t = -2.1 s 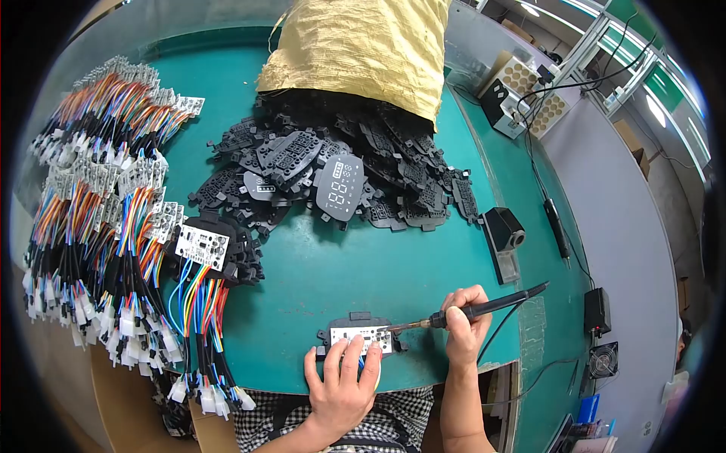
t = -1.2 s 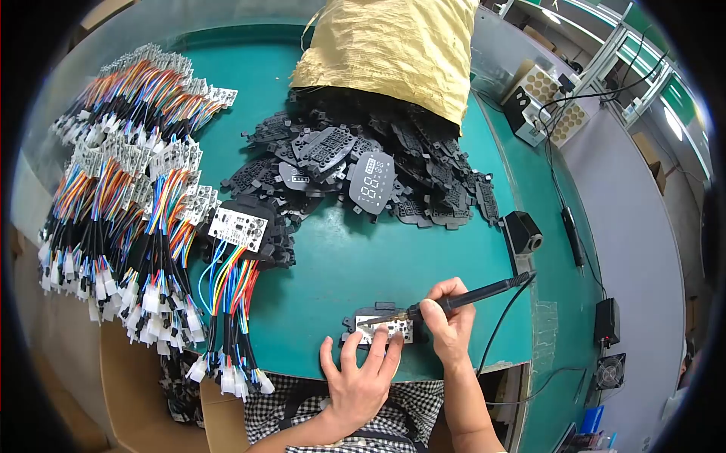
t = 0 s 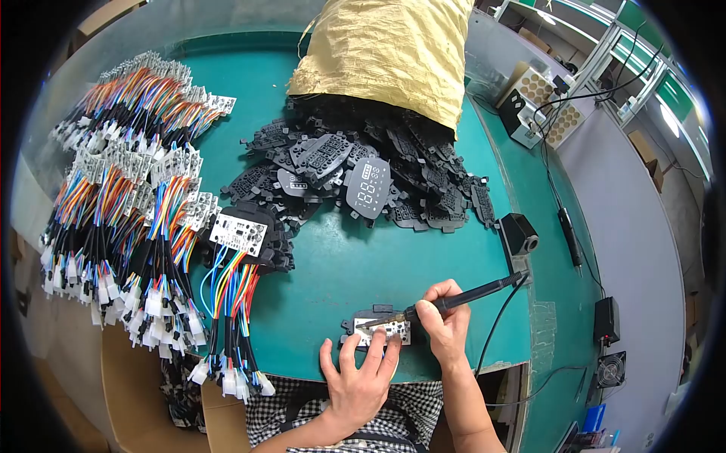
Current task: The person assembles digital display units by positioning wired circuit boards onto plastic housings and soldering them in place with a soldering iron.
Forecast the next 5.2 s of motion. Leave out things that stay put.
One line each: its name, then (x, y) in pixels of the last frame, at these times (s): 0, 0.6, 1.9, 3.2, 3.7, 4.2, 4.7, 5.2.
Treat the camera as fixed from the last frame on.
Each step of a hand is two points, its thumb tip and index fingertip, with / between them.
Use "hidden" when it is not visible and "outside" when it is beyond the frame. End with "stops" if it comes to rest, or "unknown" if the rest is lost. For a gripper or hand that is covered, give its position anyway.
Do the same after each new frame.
black soldering iron: (444, 304) (451, 307) (448, 314) (446, 312) (446, 312) (465, 312) (484, 311) (508, 316)
wired circuit board in black housing: (381, 330) (381, 330) (381, 330) (381, 330) (381, 330) (381, 330) (382, 332) (264, 257)
right hand: (418, 304)/(428, 301) (435, 304)/(445, 301) (426, 312)/(436, 311) stops

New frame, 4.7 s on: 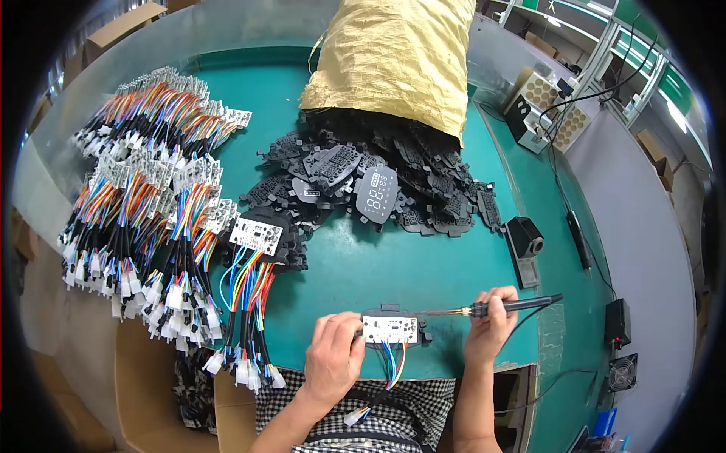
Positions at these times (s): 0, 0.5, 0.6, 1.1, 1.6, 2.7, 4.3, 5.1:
black soldering iron: (485, 308) (511, 315) (512, 315) (516, 314) (518, 316) (491, 319) (468, 322) (498, 320)
wired circuit board in black housing: (389, 330) (279, 255) (256, 234) (252, 229) stops
black plastic display housing: (377, 194) (377, 194) (377, 194) (377, 194) hidden (393, 338) (390, 338) (387, 334)
left hand: (362, 338)/(359, 325) (225, 265)/(221, 242) (207, 238)/(203, 216) (384, 219)/(366, 186) (368, 240)/(376, 224) (381, 355)/(378, 334) (380, 353)/(370, 323) (155, 233)/(157, 205)
right hand: (495, 296)/(495, 302) (521, 301)/(517, 308) (521, 302)/(518, 309) (522, 304)/(520, 308) (527, 306)/(522, 311) (477, 311)/(483, 316) (441, 320)/(452, 320) (505, 305)/(502, 312)

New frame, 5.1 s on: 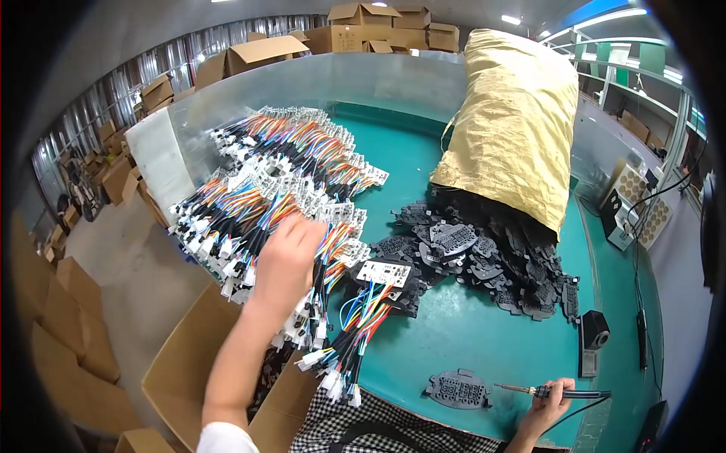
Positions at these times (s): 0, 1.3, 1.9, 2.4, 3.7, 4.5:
white circuit board with colored wires: hidden (290, 172) (458, 368) (467, 388) (459, 380) (459, 380)
left hand: (311, 247)/(324, 228) (253, 187)/(272, 159) (431, 378)/(453, 369) (438, 397)/(459, 388) (447, 416)/(465, 388) (451, 410)/(467, 389)
right hand: (562, 380)/(558, 387) (549, 377)/(548, 384) (547, 380)/(548, 387) (544, 381)/(545, 387) (532, 384)/(535, 388) (527, 386)/(534, 388)

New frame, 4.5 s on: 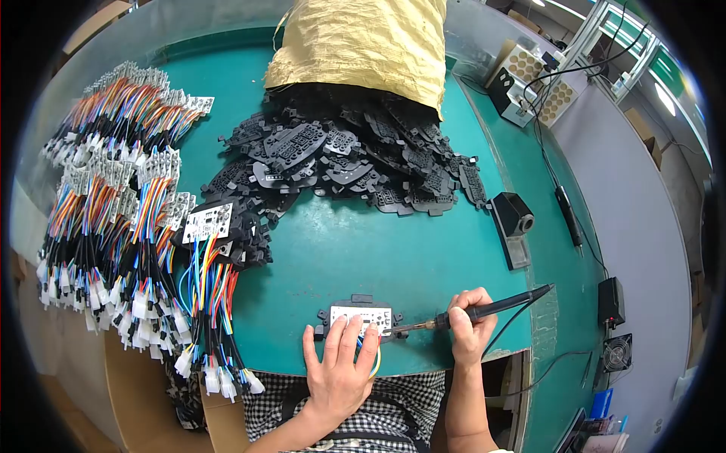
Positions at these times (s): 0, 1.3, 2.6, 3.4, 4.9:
black soldering iron: (470, 314) (471, 315) (460, 292) stops
right hand: (451, 310)/(461, 309) (451, 312)/(461, 312) (443, 286)/(452, 288) (439, 290)/(448, 289) (440, 294)/(451, 293)

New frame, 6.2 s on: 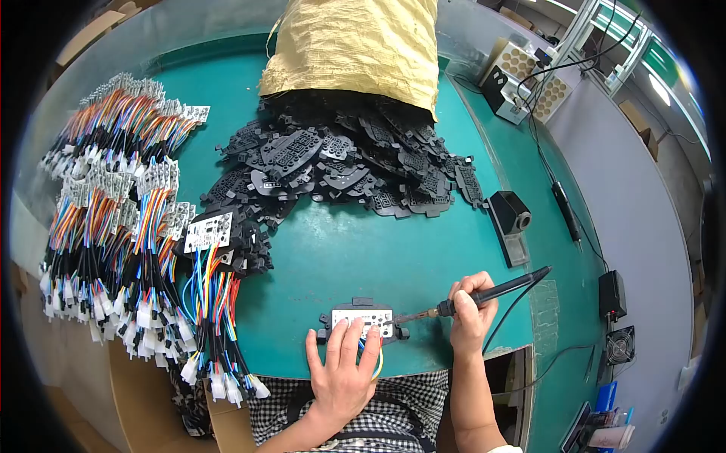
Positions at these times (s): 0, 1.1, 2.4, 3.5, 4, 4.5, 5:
black soldering iron: (468, 300) (467, 309) (421, 294) stops
right hand: (457, 293)/(466, 294) (446, 307)/(458, 307) (397, 291)/(409, 290) stops

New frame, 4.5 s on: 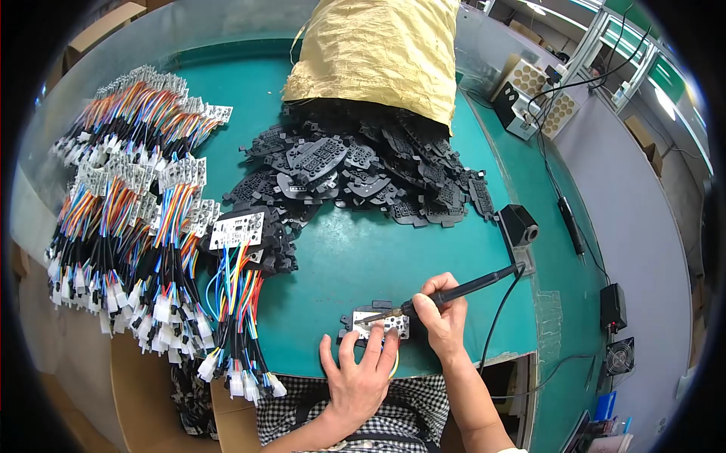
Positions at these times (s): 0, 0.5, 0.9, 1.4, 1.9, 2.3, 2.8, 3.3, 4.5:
black soldering iron: (437, 298) (437, 299) (456, 296) (445, 303) (441, 302) (440, 303) (440, 302) (440, 302) (510, 303)
black plastic display housing: (380, 325) (380, 325) (380, 325) (380, 325) (380, 325) (380, 325) (380, 325) (380, 325) (337, 296)
white circuit board with colored wires: (380, 325) (380, 325) (380, 325) (380, 325) (380, 325) (380, 325) (380, 325) (380, 325) (332, 294)
left hand: (382, 371)/(392, 336) (382, 368)/(391, 336) (387, 375)/(392, 339) (350, 339)/(353, 328) (348, 339)/(351, 327) (348, 339)/(351, 328) (348, 340)/(351, 328) (348, 339)/(351, 328) (280, 314)/(280, 298)
right hand: (414, 296)/(426, 295) (415, 297)/(426, 296) (444, 291)/(452, 290) (427, 299)/(437, 298) (421, 300)/(431, 300) (420, 300)/(430, 299) (419, 300)/(429, 300) (418, 302)/(429, 301) (520, 290)/(518, 294)

